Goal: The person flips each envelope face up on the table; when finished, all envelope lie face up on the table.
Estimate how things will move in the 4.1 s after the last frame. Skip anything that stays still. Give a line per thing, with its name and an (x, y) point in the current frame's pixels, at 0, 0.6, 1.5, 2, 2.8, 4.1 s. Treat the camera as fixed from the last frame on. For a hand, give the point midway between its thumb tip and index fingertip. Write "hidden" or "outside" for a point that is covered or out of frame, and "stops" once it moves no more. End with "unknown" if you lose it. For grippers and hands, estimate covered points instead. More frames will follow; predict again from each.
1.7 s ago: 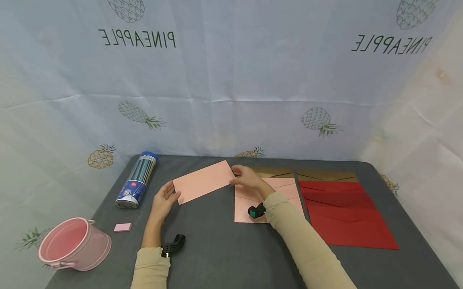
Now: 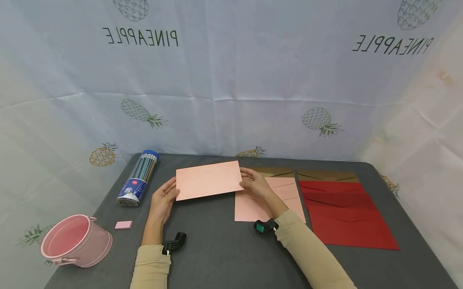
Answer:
pink envelope: (209, 181) (215, 179) (228, 164) (239, 172) (253, 182) (269, 225)
left hand: (175, 184) (181, 184) (228, 176) (221, 178) (218, 180) (235, 220)
right hand: (239, 176) (246, 176) (233, 181) (232, 193) (287, 175) (298, 219)

